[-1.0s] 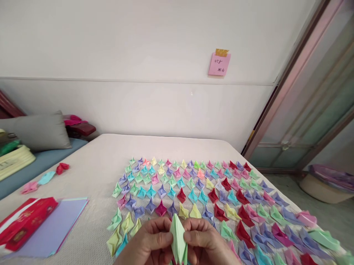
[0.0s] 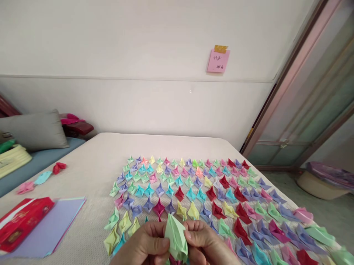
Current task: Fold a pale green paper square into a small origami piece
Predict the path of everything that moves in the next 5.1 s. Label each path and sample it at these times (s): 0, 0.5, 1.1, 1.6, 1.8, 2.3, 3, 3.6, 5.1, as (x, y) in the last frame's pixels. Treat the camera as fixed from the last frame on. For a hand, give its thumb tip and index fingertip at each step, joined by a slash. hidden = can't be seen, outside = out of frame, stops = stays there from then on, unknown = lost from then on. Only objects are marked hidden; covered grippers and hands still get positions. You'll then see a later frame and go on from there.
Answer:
pale green folded paper: (176, 237) (174, 228) (172, 227) (172, 228) (173, 232) (175, 226) (173, 223) (173, 227) (173, 226)
left hand: (173, 239)/(179, 244) (169, 229)/(170, 229) (169, 222)/(168, 226) (169, 222)/(169, 230) (171, 229)/(169, 232) (176, 227)/(166, 211) (177, 225)/(170, 232) (174, 224)/(168, 216) (171, 229)/(168, 233)
right hand: (183, 228)/(184, 242) (180, 220)/(182, 234) (178, 220)/(180, 232) (178, 226)/(181, 231) (177, 225)/(180, 232) (179, 226)/(186, 224) (176, 222)/(180, 232) (176, 227)/(180, 221) (176, 229)/(178, 233)

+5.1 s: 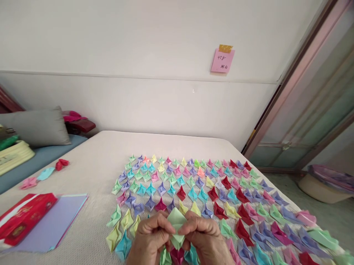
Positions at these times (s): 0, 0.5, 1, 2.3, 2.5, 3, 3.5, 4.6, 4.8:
pale green folded paper: (176, 225) (177, 223) (175, 222) (176, 223) (176, 223) (178, 221) (177, 219) (173, 213) (174, 218)
left hand: (175, 228)/(172, 231) (170, 225)/(174, 228) (171, 227)/(169, 224) (172, 226)/(169, 235) (173, 225)/(171, 236) (168, 226)/(176, 240) (169, 231)/(171, 235) (177, 219)/(162, 204) (177, 221)/(165, 203)
right hand: (180, 228)/(181, 232) (187, 231)/(177, 229) (183, 229)/(182, 221) (183, 227)/(184, 235) (185, 228)/(185, 236) (188, 227)/(187, 234) (186, 227)/(186, 238) (175, 220)/(180, 216) (173, 220)/(175, 229)

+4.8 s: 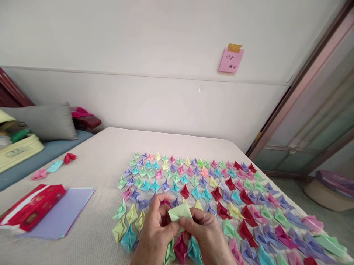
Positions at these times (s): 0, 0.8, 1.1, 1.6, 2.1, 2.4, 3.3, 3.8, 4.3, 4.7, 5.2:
pale green folded paper: (180, 214) (179, 218) (181, 218) (181, 218) (179, 211) (177, 213) (178, 215) (180, 219) (181, 220) (183, 223) (178, 223)
left hand: (184, 216)/(171, 200) (173, 210)/(168, 229) (174, 209)/(171, 224) (175, 206)/(169, 222) (178, 213)/(174, 224) (178, 215)/(178, 216) (176, 212)/(168, 219) (173, 214)/(177, 217) (184, 221)/(183, 229) (179, 217)/(176, 228) (189, 225)/(182, 236)
right hand: (180, 216)/(181, 225) (177, 217)/(180, 227) (178, 218)/(180, 227) (177, 217)/(181, 228) (177, 214)/(180, 221) (180, 212)/(181, 217) (183, 214)/(190, 216) (183, 225)/(182, 218) (187, 223)/(189, 225) (187, 222)/(193, 233) (188, 226)/(189, 230)

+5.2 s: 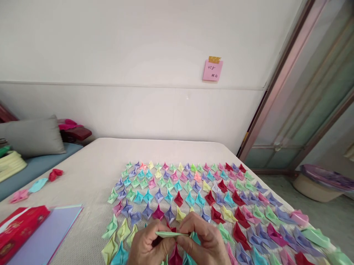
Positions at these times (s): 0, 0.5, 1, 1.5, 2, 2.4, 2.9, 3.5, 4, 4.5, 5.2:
pale green folded paper: (168, 234) (172, 227) (173, 220) (170, 220) (171, 223) (174, 225) (178, 230) (172, 240) (171, 233) (174, 229) (169, 236)
right hand: (177, 236)/(178, 241) (177, 226)/(179, 235) (176, 226)/(179, 231) (178, 227)/(180, 230) (179, 228)/(179, 233) (177, 234)/(180, 232) (178, 227)/(181, 239) (173, 230)/(174, 237) (173, 237)/(175, 235) (174, 235)/(180, 239) (171, 241)/(178, 231)

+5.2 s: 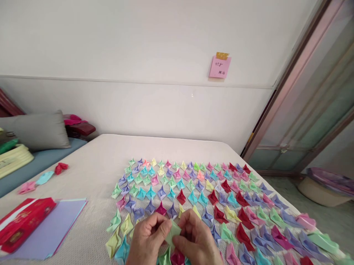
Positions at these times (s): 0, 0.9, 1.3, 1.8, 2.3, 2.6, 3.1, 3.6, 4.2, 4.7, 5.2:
pale green folded paper: (173, 233) (177, 234) (176, 234) (177, 235) (177, 231) (177, 224) (177, 227) (180, 227) (174, 227) stops
left hand: (173, 221)/(170, 231) (177, 232)/(172, 234) (177, 233)/(175, 238) (175, 231)/(173, 238) (173, 233)/(174, 243) (178, 229)/(175, 233) (173, 228)/(169, 242) (177, 227)/(173, 245) (179, 232)/(174, 238) (177, 233)/(175, 233) (176, 228)/(170, 229)
right hand: (175, 238)/(182, 229) (175, 235)/(180, 233) (176, 234)/(180, 234) (178, 232)/(181, 231) (182, 235)/(180, 236) (182, 233)/(181, 238) (186, 220)/(185, 217) (179, 228)/(187, 238) (176, 226)/(180, 240) (175, 229)/(175, 235) (176, 229)/(172, 225)

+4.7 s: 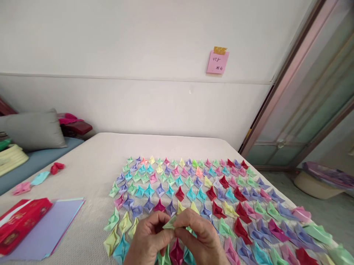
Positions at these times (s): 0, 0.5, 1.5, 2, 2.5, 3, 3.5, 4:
pale green folded paper: (170, 224) (170, 223) (174, 225) (169, 227) (175, 230) (170, 221) (175, 220) (171, 218)
left hand: (175, 230)/(173, 230) (174, 225)/(168, 226) (169, 225)/(173, 230) (169, 225)/(171, 234) (171, 226)/(171, 241) (175, 219)/(170, 235) (177, 227)/(174, 214) (169, 219)/(167, 215)
right hand: (173, 226)/(172, 233) (174, 226)/(170, 222) (175, 225)/(173, 224) (173, 224)/(171, 229) (174, 230)/(177, 240) (175, 221)/(180, 229) (178, 217)/(183, 226) (178, 217)/(177, 220)

